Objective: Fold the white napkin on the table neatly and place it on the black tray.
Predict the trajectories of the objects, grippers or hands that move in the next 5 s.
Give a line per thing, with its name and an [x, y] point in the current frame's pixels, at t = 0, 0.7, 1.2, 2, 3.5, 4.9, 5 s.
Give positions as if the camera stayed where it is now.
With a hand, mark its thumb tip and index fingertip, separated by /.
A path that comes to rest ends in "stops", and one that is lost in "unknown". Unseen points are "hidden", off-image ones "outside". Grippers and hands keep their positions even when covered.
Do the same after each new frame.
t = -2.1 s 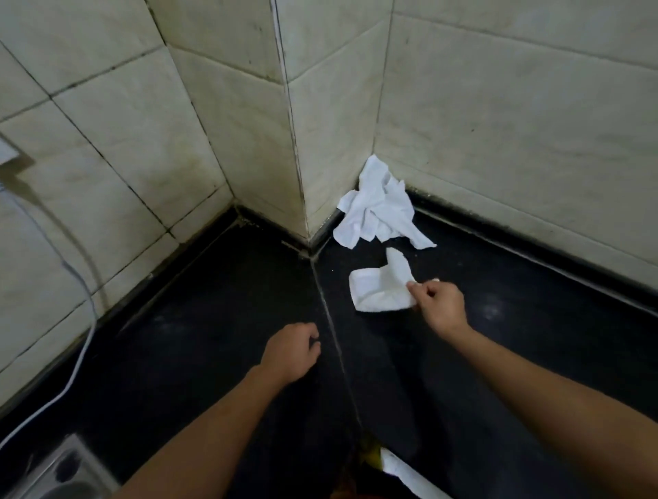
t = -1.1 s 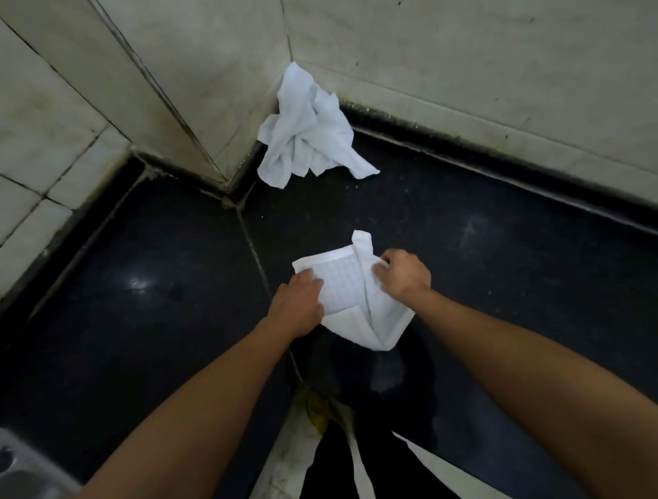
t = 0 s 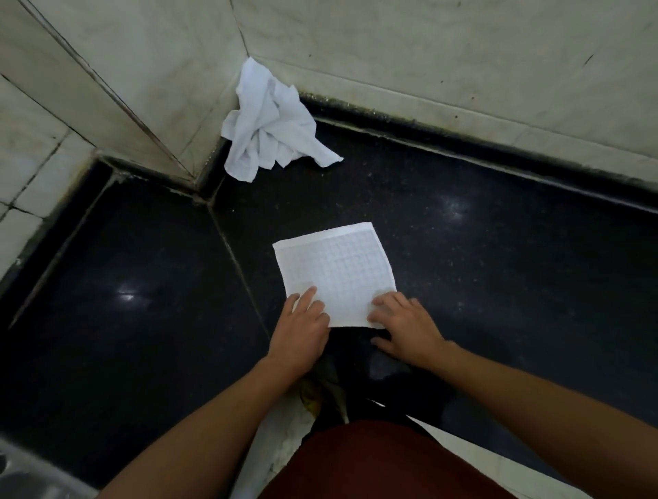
white cloth napkin: [335, 275] [331, 280] [332, 271] [326, 269] [291, 281] [310, 268] [330, 268]
left hand: [322, 337]/[317, 336] [273, 291]/[280, 283] [271, 262]/[278, 262] [289, 303]/[289, 295] [280, 298]/[278, 273] [257, 276]/[259, 270] [275, 268]/[278, 261]
right hand: [376, 348]/[378, 326] [372, 250]/[369, 243] [364, 230]/[366, 229] [367, 252]/[382, 242] [312, 288]/[306, 265] [315, 265]/[318, 258] [340, 264]/[338, 257]

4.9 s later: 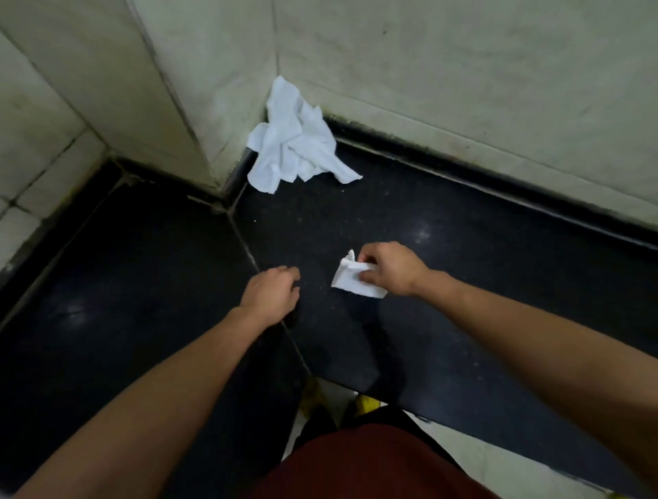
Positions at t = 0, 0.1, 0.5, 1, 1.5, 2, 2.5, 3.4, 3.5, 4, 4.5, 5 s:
white cloth napkin: [355, 279] [377, 279] [549, 331] outside outside outside outside outside outside outside outside outside
left hand: [298, 285]/[298, 279] [319, 277]/[318, 270] [473, 288]/[468, 276] outside outside outside outside outside outside outside outside outside
right hand: [360, 276]/[362, 269] [387, 276]/[385, 269] [572, 333]/[578, 330] outside outside outside outside outside outside outside outside outside

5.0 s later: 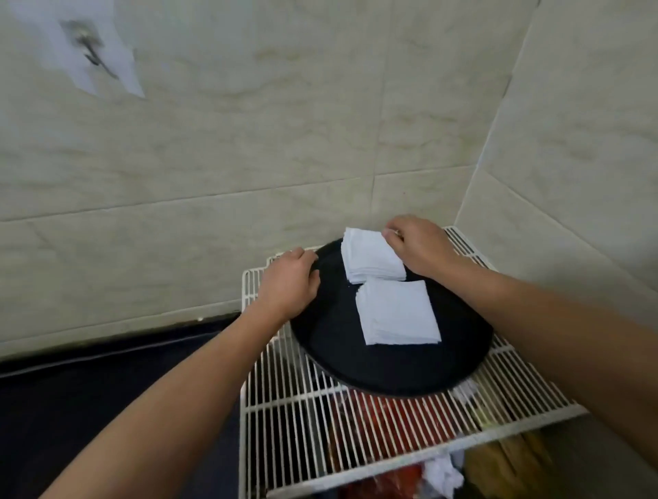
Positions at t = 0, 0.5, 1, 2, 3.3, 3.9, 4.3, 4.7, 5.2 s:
left hand: [315, 269]/[312, 259] outside unknown
right hand: [388, 230]/[389, 232] [124, 453]/[141, 429] outside unknown

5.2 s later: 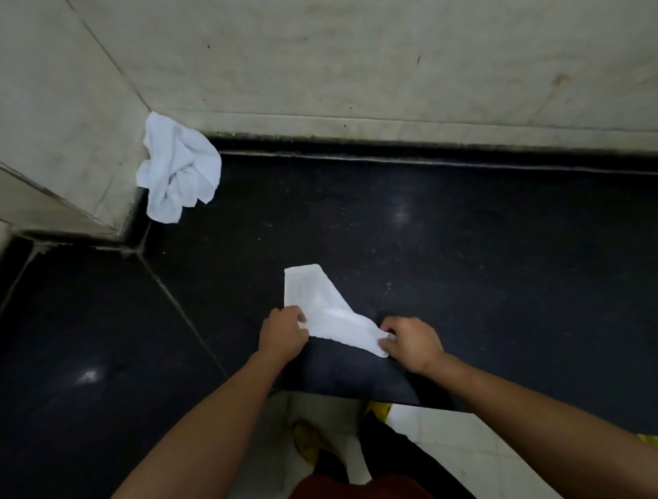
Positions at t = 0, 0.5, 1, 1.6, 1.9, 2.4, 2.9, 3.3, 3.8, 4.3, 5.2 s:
white cloth napkin: [327, 311] [346, 268] [349, 266] [351, 268] [354, 302] [352, 304] [353, 308] [354, 289] [355, 284] [353, 278] [355, 285]
left hand: [304, 330]/[303, 317] [302, 247]/[310, 244] [302, 268]/[283, 261] [302, 265]/[300, 267] [303, 329]/[293, 323] [321, 355]/[320, 349] [320, 358]/[319, 357] [300, 280]/[307, 278] [305, 257]/[312, 260] [327, 299]/[328, 303] [306, 299]/[312, 276]
right hand: [383, 338]/[380, 333] [398, 255]/[401, 256] [368, 286]/[382, 312] [383, 297]/[383, 297] [401, 351]/[407, 350] [397, 371]/[393, 355] [407, 373]/[408, 362] [403, 287]/[404, 290] [399, 262]/[403, 262] [369, 298]/[369, 300] [392, 273]/[397, 276]

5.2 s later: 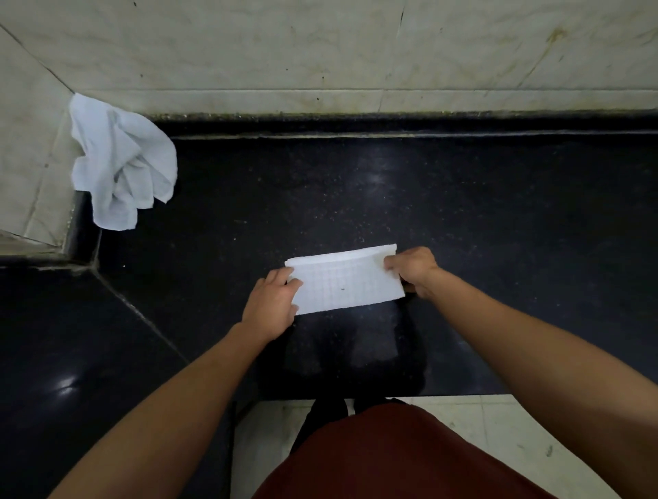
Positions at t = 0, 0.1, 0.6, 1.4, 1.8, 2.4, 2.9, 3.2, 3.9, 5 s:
white cloth napkin: [344, 280] [342, 277] [319, 280] [315, 283] [321, 284] [317, 283] [357, 267] [483, 262] outside outside
left hand: [294, 302]/[298, 276] [290, 298]/[292, 272] [242, 310]/[239, 291] [296, 304]/[295, 272] [280, 305]/[277, 279] [250, 323]/[245, 298] [277, 287]/[276, 264] [391, 270]/[392, 247] outside outside
right hand: [384, 265]/[389, 267] [376, 260]/[379, 264] [289, 284]/[300, 282] [337, 306]/[338, 304] [311, 258]/[326, 239] [288, 261]/[308, 261] [351, 259]/[350, 249] [512, 266]/[505, 252] outside outside

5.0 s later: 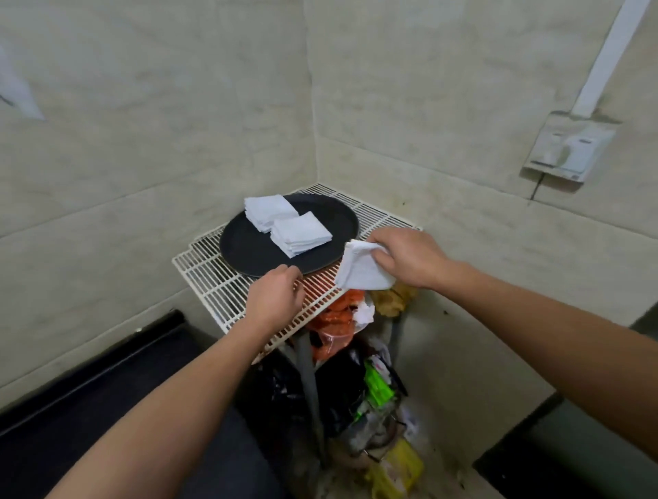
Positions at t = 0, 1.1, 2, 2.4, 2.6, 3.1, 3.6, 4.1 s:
white cloth napkin: [363, 268] [302, 227] [296, 238] [293, 230] [293, 230] [293, 230] hidden hidden
left hand: [303, 282]/[299, 281] [290, 229]/[281, 226] [285, 234]/[279, 224] [251, 248]/[244, 242] [224, 310]/[216, 308] outside unknown
right hand: [372, 246]/[369, 246] [286, 204]/[285, 205] [299, 226]/[292, 213] [299, 207]/[295, 203] [266, 248]/[260, 247] outside unknown

